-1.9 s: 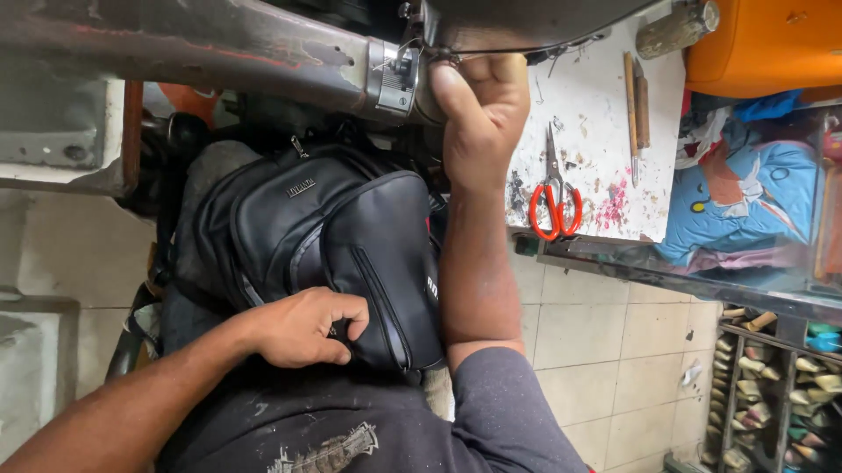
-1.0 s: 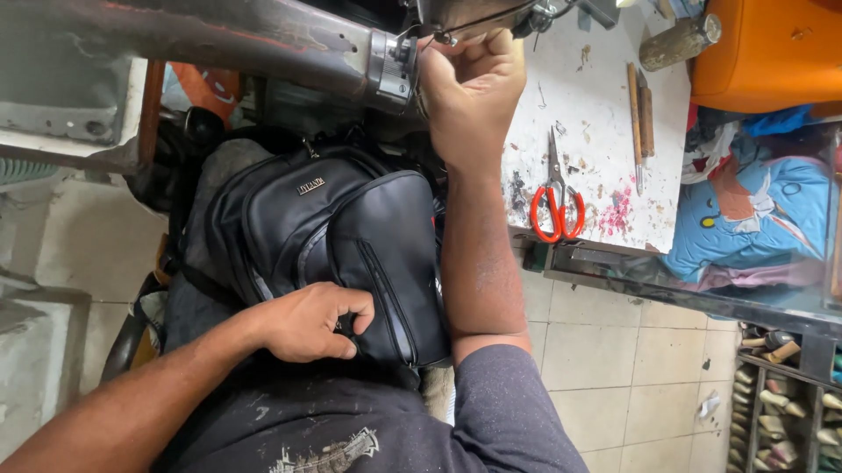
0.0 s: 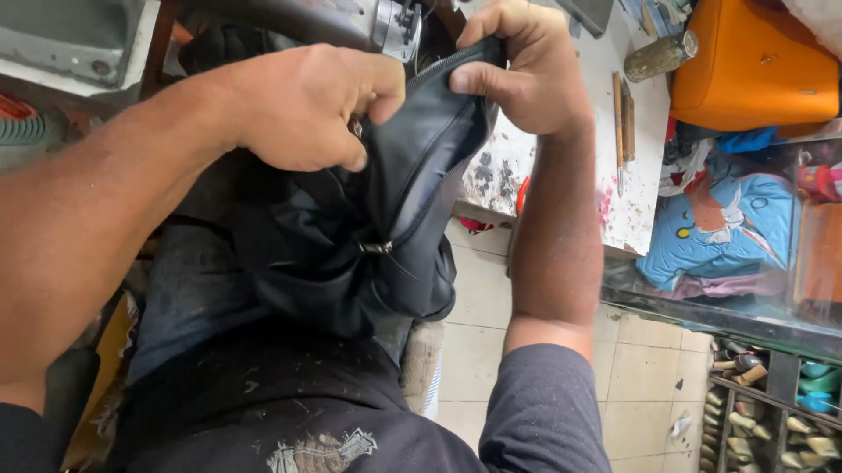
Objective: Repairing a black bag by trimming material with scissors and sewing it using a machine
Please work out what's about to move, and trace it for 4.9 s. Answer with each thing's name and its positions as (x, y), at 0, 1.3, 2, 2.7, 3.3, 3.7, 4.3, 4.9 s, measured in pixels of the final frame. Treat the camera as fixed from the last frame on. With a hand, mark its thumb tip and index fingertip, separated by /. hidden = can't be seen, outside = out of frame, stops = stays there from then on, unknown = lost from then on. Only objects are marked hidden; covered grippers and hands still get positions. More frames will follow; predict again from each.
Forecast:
black backpack: (355, 191) (355, 158) (362, 167) (352, 141) (343, 134) (333, 124) (326, 117) (323, 109)
left hand: (348, 166)/(365, 128) (331, 73)/(375, 54) (346, 70)/(348, 66) (371, 55)/(353, 47) (357, 42)/(354, 50) (354, 36)/(357, 38) (349, 22)/(374, 33) (357, 14)/(350, 34)
right hand: (446, 81)/(465, 53) (446, 2)/outside (428, 89)/(434, 56) (429, 79)/(430, 53) (388, 50)/(427, 52) (378, 55)/(429, 54) (378, 65)/(430, 58) (374, 57)/(423, 52)

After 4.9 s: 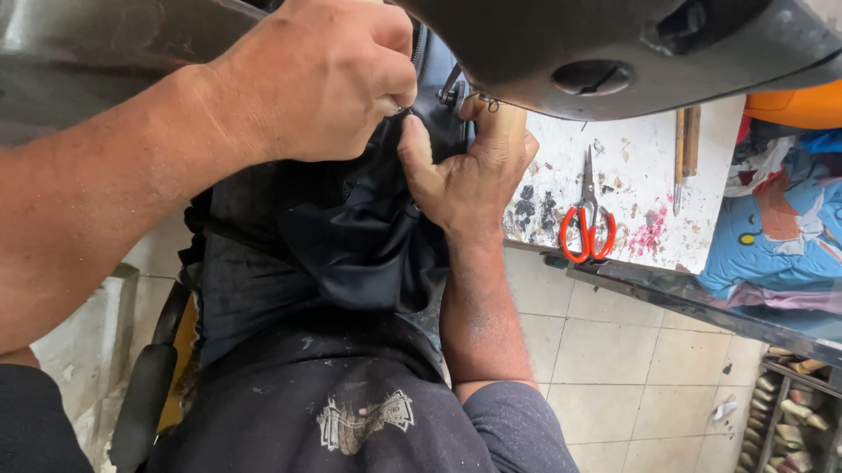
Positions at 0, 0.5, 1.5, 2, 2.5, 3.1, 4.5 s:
black backpack: (362, 184) (360, 180) (366, 201) (361, 201) (364, 201) (369, 196) (354, 181)
left hand: (394, 86)/(387, 107) (369, 95)/(394, 98) (312, 138)/(290, 116) (312, 140)/(312, 125) (347, 91)/(274, 139) (399, 85)/(369, 54) (395, 61)/(387, 64)
right hand: (412, 125)/(463, 117) (410, 118)/(469, 114) (413, 117)/(473, 122) (416, 119)/(475, 124) (416, 115)/(477, 116) (413, 116)/(474, 106) (418, 108)/(474, 96)

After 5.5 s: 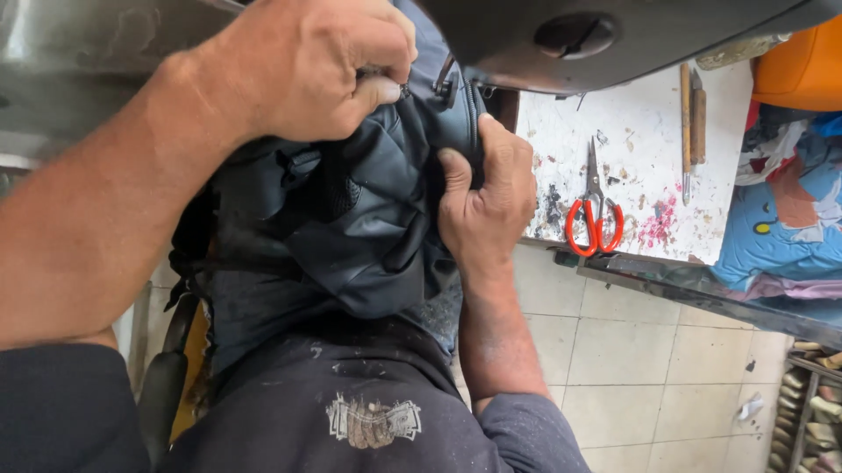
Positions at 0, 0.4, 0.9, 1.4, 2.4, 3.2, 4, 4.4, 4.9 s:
black backpack: (355, 177) (381, 176) (388, 174) (392, 161) (401, 158) (394, 151) (370, 154) (387, 149) (394, 153)
left hand: (387, 80)/(384, 87) (378, 80)/(364, 100) (388, 87)/(371, 92) (381, 87)/(364, 101) (401, 77)/(375, 114) (387, 71)/(360, 111) (339, 87)/(341, 85) (400, 102)/(358, 101) (406, 90)/(366, 103)
right hand: (448, 152)/(481, 121) (468, 122)/(468, 92) (451, 177)/(517, 141) (474, 97)/(485, 78) (447, 182)/(443, 187) (438, 167)/(437, 177) (425, 165)/(430, 144) (428, 173)/(424, 167) (440, 188)/(433, 185)

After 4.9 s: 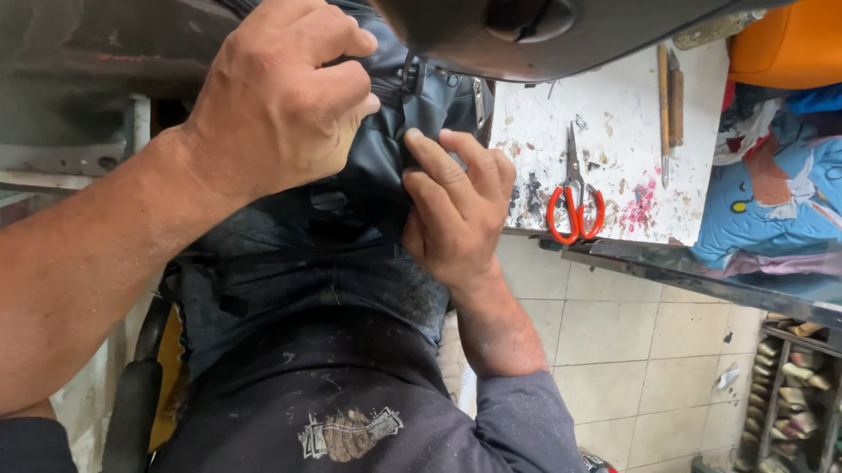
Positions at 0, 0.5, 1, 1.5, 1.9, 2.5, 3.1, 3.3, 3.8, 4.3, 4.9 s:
black backpack: (368, 151) (371, 149) (396, 145) (379, 149) (382, 152) (386, 150) (372, 158) (368, 160) (377, 154) (377, 148) (376, 155)
left hand: (379, 81)/(335, 98) (377, 82)/(352, 97) (345, 66)/(341, 103) (365, 65)/(347, 91) (372, 63)/(347, 98) (378, 78)/(369, 86) (386, 75)/(362, 90) (384, 84)/(361, 88) (382, 84)/(366, 81) (383, 80)/(361, 85) (390, 86)/(362, 88)
right hand: (418, 188)/(411, 183) (375, 220)/(379, 184) (444, 48)/(437, 58) (368, 197)/(434, 122) (414, 178)/(411, 195) (441, 103)/(483, 107) (436, 74)/(463, 75) (481, 143)/(511, 108) (434, 73)/(468, 77) (598, 200)/(621, 194) (435, 165)/(427, 169)

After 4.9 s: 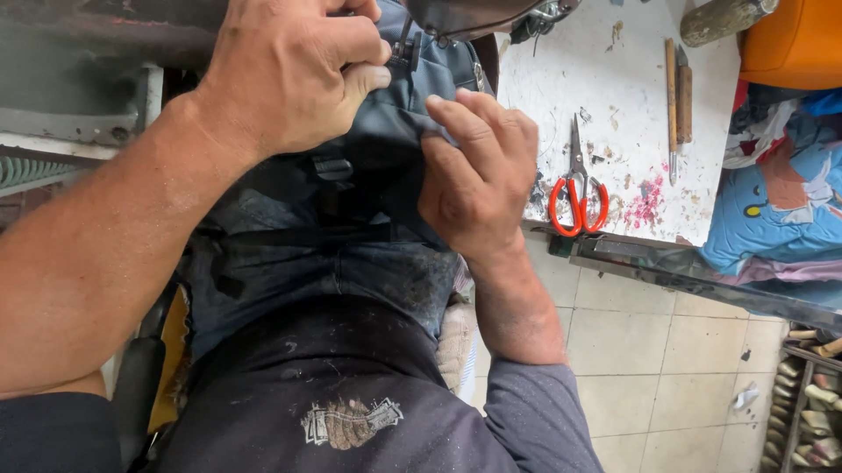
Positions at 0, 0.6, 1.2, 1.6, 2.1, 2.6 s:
left hand: (391, 67)/(363, 66) (390, 70)/(370, 71) (397, 70)/(383, 65) (397, 64)/(384, 64) (400, 75)/(382, 68) (397, 61)/(380, 71)
right hand: (430, 138)/(423, 145) (428, 144)/(421, 153) (434, 146)/(424, 154) (429, 148)/(421, 154) (428, 153)/(420, 160) (423, 154)/(418, 162)

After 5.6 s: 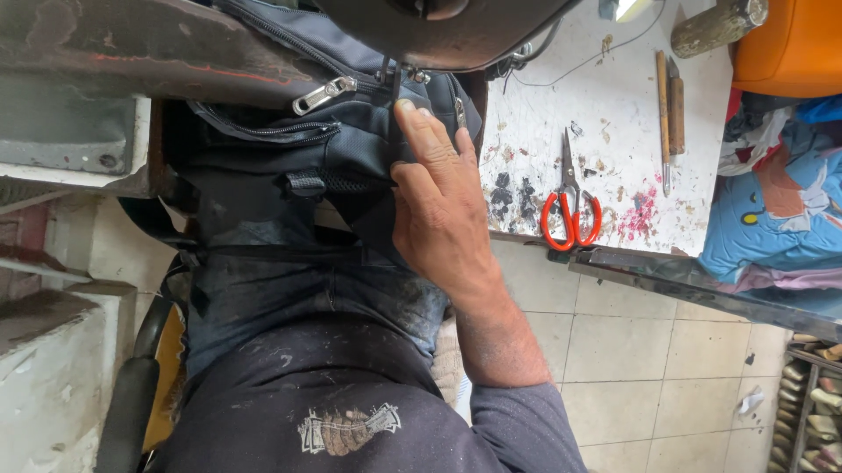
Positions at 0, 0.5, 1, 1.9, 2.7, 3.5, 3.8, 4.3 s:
black backpack: (335, 138) (334, 137) (337, 139) (363, 157) (325, 156) (330, 158) (341, 145) (349, 147)
right hand: (411, 177)/(400, 184) (410, 177)/(400, 185) (412, 180)/(405, 185) (419, 183)/(412, 189) (430, 187)/(417, 185) (424, 183)/(413, 183) stops

